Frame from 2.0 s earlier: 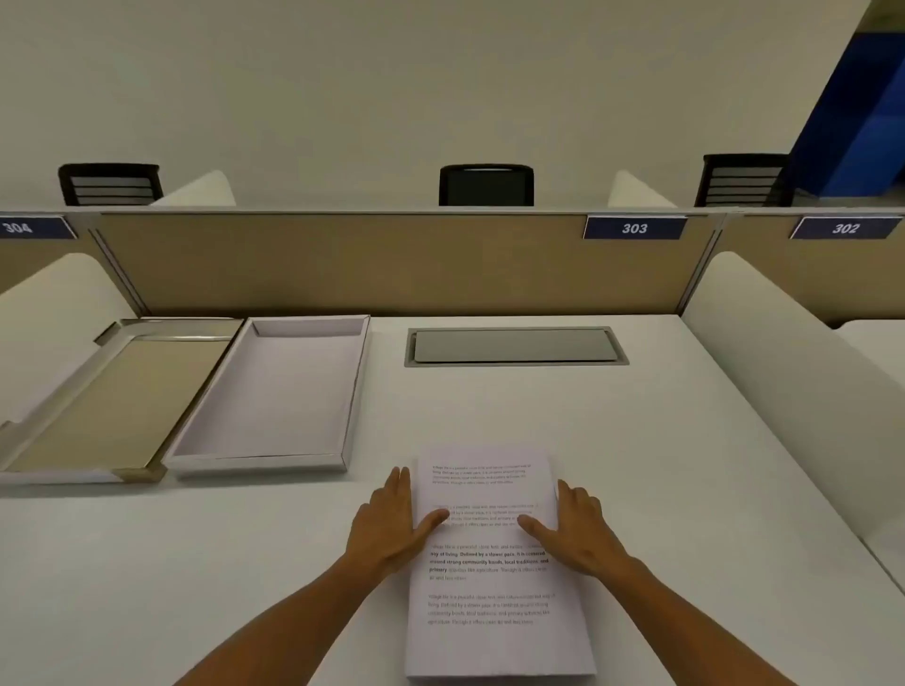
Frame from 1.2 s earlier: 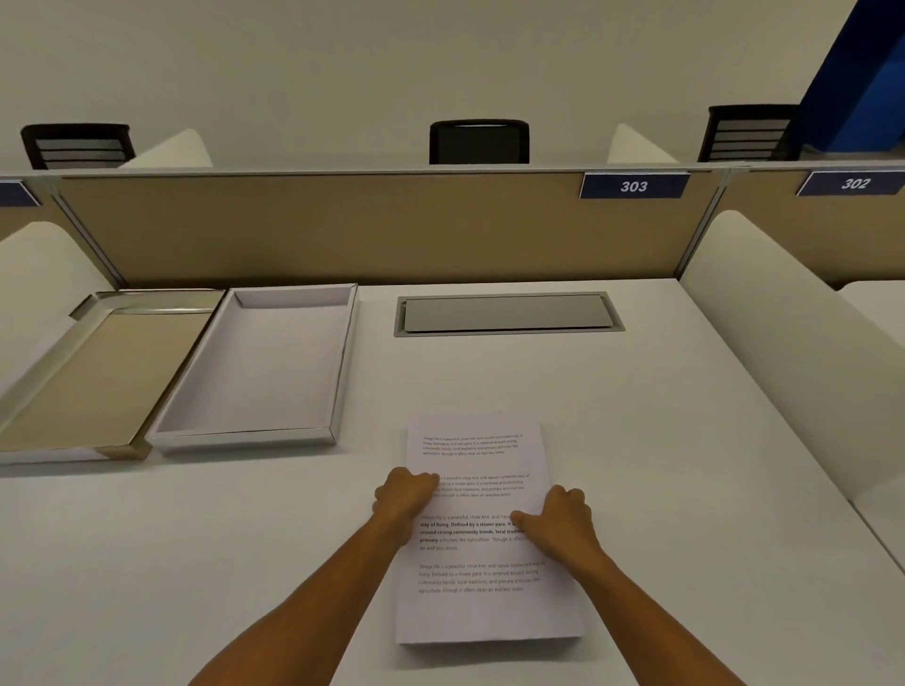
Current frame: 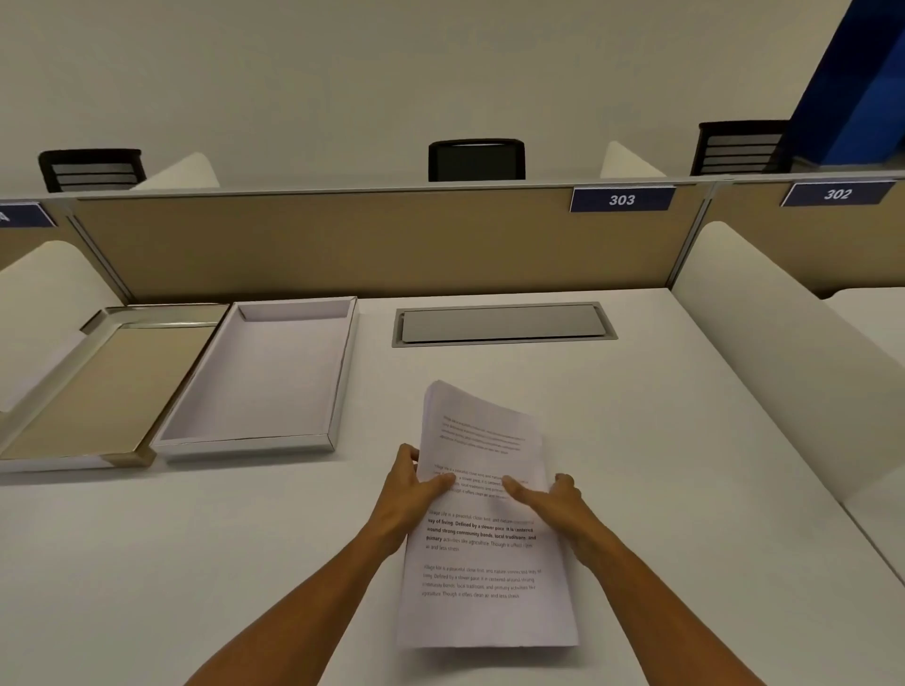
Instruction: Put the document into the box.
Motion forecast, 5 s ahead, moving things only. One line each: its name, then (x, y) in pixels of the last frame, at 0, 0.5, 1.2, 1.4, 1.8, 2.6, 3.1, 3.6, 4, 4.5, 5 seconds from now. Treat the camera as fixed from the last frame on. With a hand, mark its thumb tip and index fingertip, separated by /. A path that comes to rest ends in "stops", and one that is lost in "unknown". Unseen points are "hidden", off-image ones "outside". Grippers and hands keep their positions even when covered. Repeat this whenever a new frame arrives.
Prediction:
stack of printed white paper: (484, 515) (486, 511) (477, 480) (478, 484) (477, 472) (474, 479) (471, 486) (461, 465) (446, 457) (402, 465) (298, 398)
left hand: (454, 475)/(430, 464) (447, 470)/(425, 450) (435, 469)/(416, 434) (433, 473)/(415, 441) (428, 462)/(409, 426) (424, 469)/(409, 437) (424, 482)/(407, 451) (426, 453)/(405, 435) (408, 449)/(396, 440) (341, 443)/(350, 448) (247, 376)/(249, 385)
right hand: (500, 482)/(549, 478) (538, 465)/(537, 451) (530, 468)/(540, 433) (530, 477)/(532, 446) (530, 469)/(530, 439) (526, 468)/(531, 434) (526, 478)/(527, 453) (517, 446)/(517, 441) (496, 425)/(497, 432) (450, 428)/(448, 439) (362, 377)/(354, 383)

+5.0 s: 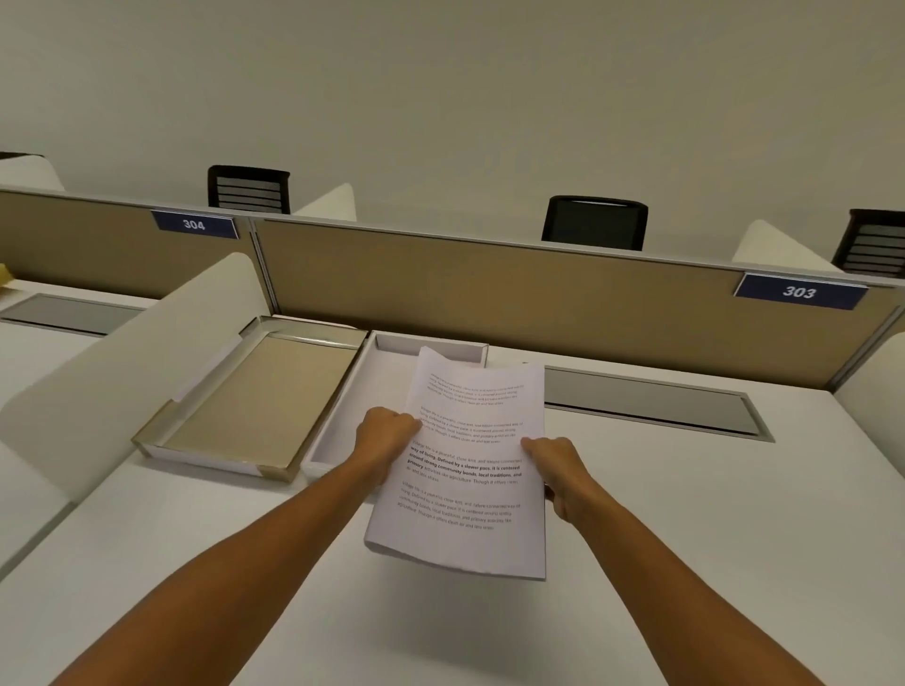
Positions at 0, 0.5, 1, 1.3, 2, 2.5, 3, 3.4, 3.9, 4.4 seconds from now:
stack of printed white paper: (467, 457) (423, 409) (406, 401) (412, 405) stops
left hand: (414, 422)/(414, 431) (380, 379)/(373, 380) (366, 376)/(363, 380) (371, 381)/(369, 384) (370, 385)/(370, 390) (375, 385)/(372, 387) (377, 382)/(373, 386) (397, 388)/(383, 366) (385, 451)/(400, 405) (384, 464)/(404, 421)
right hand: (526, 445)/(519, 450) (470, 389)/(470, 391) (446, 381)/(449, 386) (454, 392)/(455, 395) (450, 391)/(453, 394) (439, 401)/(453, 405) (440, 391)/(469, 399) (440, 389)/(446, 390) (436, 367)/(441, 357) (418, 365)/(431, 355)

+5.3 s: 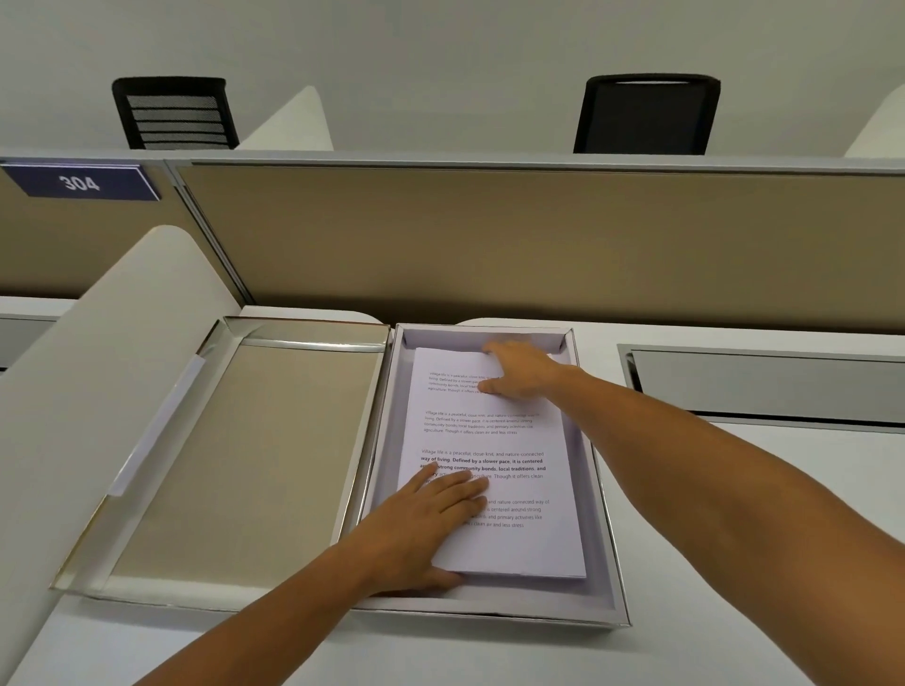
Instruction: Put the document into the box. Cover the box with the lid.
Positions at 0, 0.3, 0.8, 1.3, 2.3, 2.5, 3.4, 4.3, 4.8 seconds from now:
gold-edged box lid: (239, 454) (239, 454) (239, 454) (239, 454) (250, 462) (248, 465) (299, 404) (463, 444) (476, 455)
left hand: (468, 570)/(486, 493) (481, 580)/(487, 494) (467, 483)/(465, 451) (336, 479)/(335, 463) (240, 607)/(202, 600) (232, 599)/(184, 581) (336, 573)/(244, 563) (381, 500)/(359, 490) (370, 497)/(364, 487)
right hand: (479, 385)/(488, 350) (482, 382)/(489, 338) (476, 389)/(476, 348) (423, 441)/(416, 391) (332, 513)/(318, 459) (338, 513)/(326, 462) (324, 427)/(317, 410) (562, 435)/(569, 445) (598, 473)/(597, 492)

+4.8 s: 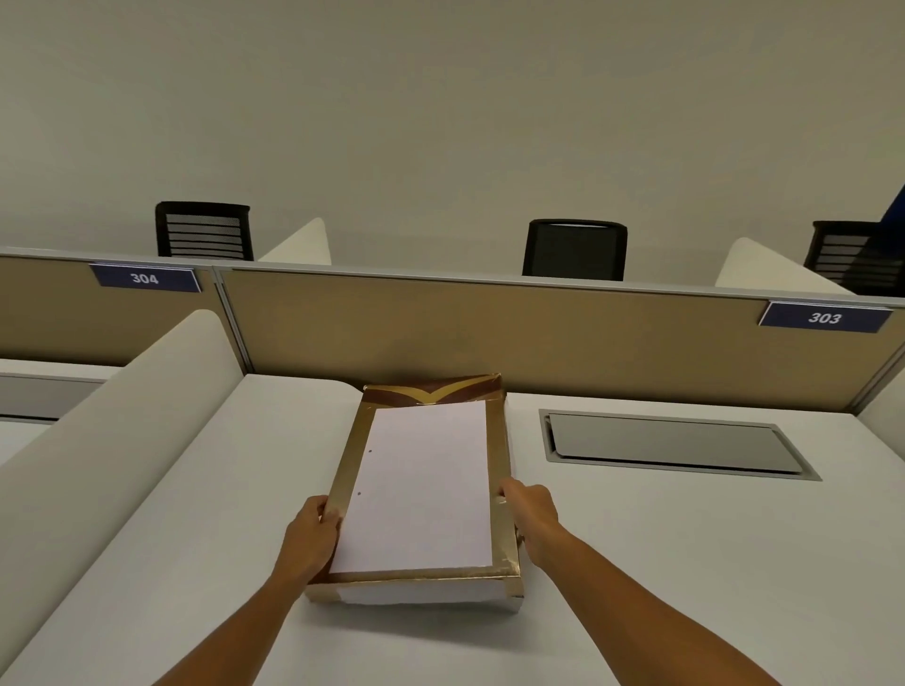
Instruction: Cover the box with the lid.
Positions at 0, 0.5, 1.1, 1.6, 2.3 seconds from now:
left hand: (336, 508)/(331, 504) (361, 495)/(343, 466) (397, 490)/(377, 452) (397, 491)/(378, 457) (402, 490)/(379, 459)
right hand: (504, 487)/(504, 502) (485, 495)/(501, 451) (446, 496)/(485, 457) (448, 500)/(486, 458) (459, 497)/(494, 455)

